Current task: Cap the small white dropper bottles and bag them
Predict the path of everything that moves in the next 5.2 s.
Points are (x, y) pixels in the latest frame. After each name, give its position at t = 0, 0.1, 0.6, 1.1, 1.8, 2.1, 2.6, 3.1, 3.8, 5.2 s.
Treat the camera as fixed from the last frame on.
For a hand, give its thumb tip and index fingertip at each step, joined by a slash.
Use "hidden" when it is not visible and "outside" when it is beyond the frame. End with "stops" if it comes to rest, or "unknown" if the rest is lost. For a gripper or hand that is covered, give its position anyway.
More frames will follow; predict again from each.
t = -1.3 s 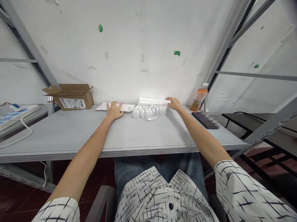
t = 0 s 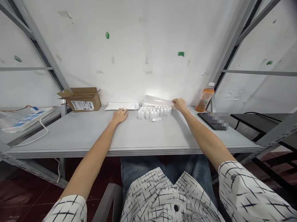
white paper bag: (158, 101) (160, 100) (149, 105) (145, 129) (141, 128) stops
small white dropper bottle: (156, 120) (156, 120) (156, 120) (157, 120) (158, 119) (163, 116) (168, 117) (160, 123) hidden hidden
left hand: (128, 112)/(128, 109) (127, 112)/(128, 109) (118, 99)/(121, 97) (151, 125)/(148, 124) (157, 134)/(154, 127) (157, 133)/(154, 125) (156, 132)/(154, 126) (156, 131)/(157, 124) (157, 133)/(156, 125) (157, 134)/(156, 125)
right hand: (175, 102)/(173, 104) (177, 100)/(175, 101) (175, 105)/(172, 107) (157, 124)/(159, 125) (163, 121)/(160, 118) (167, 117)/(167, 116) (170, 112)/(170, 114) (161, 123)/(163, 121) (166, 121)/(165, 121) (167, 108)/(165, 109)

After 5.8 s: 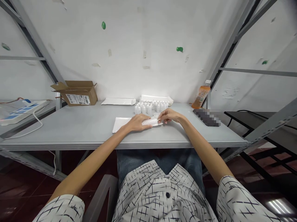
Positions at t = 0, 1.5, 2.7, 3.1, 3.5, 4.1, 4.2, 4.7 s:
white paper bag: (137, 124) (136, 124) (135, 123) (135, 124) (135, 124) (135, 124) (132, 124) (118, 90)
left hand: (153, 127)/(152, 118) (152, 126)/(151, 119) (151, 126)/(150, 119) (151, 126)/(150, 120) (151, 125)/(150, 119) (146, 131)/(147, 119) (141, 128)/(143, 119) (120, 94)/(120, 89)
right hand: (160, 120)/(159, 121) (162, 118)/(163, 118) (157, 121)/(154, 123) (157, 122)/(154, 123) (157, 123)/(153, 124) (159, 117)/(158, 118) stops

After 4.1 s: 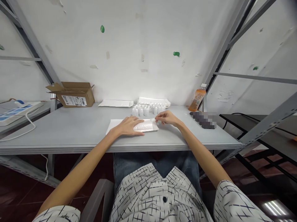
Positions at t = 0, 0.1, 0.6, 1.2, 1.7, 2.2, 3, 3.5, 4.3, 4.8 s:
white paper bag: (132, 126) (129, 126) (115, 92) (119, 101) stops
white paper bag: (154, 101) (154, 101) (154, 101) (154, 101) (154, 101) (152, 100) (154, 96) (156, 91) (143, 120) (145, 120)
left hand: (143, 133)/(144, 121) (138, 131)/(140, 121) (117, 96)/(118, 91) (121, 107)/(121, 98) (120, 110)/(121, 103) (120, 110)/(121, 103) (121, 110)/(121, 104) (121, 110)/(121, 104) (134, 107)/(134, 110) (157, 131)/(159, 123)
right hand: (156, 119)/(155, 120) (157, 118)/(156, 120) (157, 118)/(157, 120) (166, 102)/(165, 102) (168, 107)/(165, 105) (167, 107)/(164, 102) (167, 105)/(165, 107) (171, 100)/(169, 99) (158, 121)/(158, 121) (163, 105)/(163, 104)

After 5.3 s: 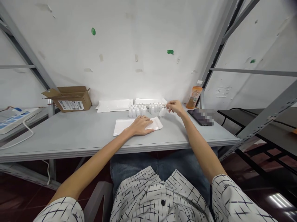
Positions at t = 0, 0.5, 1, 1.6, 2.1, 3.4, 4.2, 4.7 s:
white paper bag: (138, 126) (136, 127) (136, 126) (137, 127) (136, 126) (136, 127) (136, 124) (136, 112)
small white dropper bottle: hidden hidden (164, 111) (157, 119) hidden hidden hidden hidden
small white dropper bottle: hidden hidden hidden hidden (161, 111) (156, 119) hidden hidden
left hand: (154, 130)/(153, 123) (153, 126)/(154, 119) (153, 125)/(153, 118) (153, 125)/(154, 117) (153, 125)/(153, 118) (153, 125)/(153, 119) (151, 120)/(152, 114) (139, 116)/(138, 100)
right hand: (167, 106)/(167, 108) (164, 109)/(165, 109) (164, 107)/(167, 108) (160, 116)/(160, 117) (161, 110)/(162, 110) (158, 118)/(158, 119) (157, 117)/(159, 120) (164, 101)/(162, 110)

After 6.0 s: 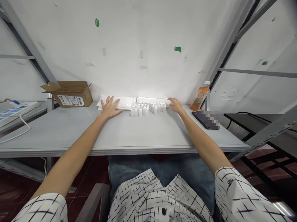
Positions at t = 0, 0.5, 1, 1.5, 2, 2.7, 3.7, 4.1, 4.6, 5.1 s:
white paper bag: (153, 101) (153, 100) (154, 96) (153, 98) (155, 79) (137, 132) (138, 124) (139, 124) (137, 126) (136, 126)
right hand: (171, 105)/(167, 100) (168, 104)/(166, 106) (168, 103)/(166, 103) (169, 103)/(166, 102) (172, 92)/(170, 91) (161, 129)/(159, 128) (161, 127)/(160, 123) (161, 121)/(160, 123) (157, 106)/(156, 106) (163, 110)/(163, 112)

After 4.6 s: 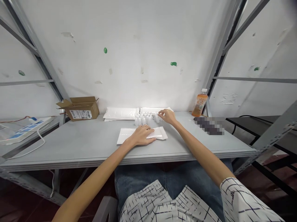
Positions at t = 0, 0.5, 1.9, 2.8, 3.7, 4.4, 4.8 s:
white paper bag: (142, 135) (140, 135) (137, 136) (136, 137) (132, 138) stops
left hand: (156, 139)/(154, 133) (155, 136)/(154, 132) (152, 136)/(152, 128) (151, 136)/(151, 128) (149, 138)/(149, 128) (146, 140)/(147, 133) (147, 141)/(147, 133)
right hand: (159, 114)/(159, 114) (165, 118)/(165, 120) (161, 119)/(159, 120) (167, 119)/(166, 120) (154, 132)/(150, 133) (153, 113)/(152, 113) (150, 113)/(150, 112)

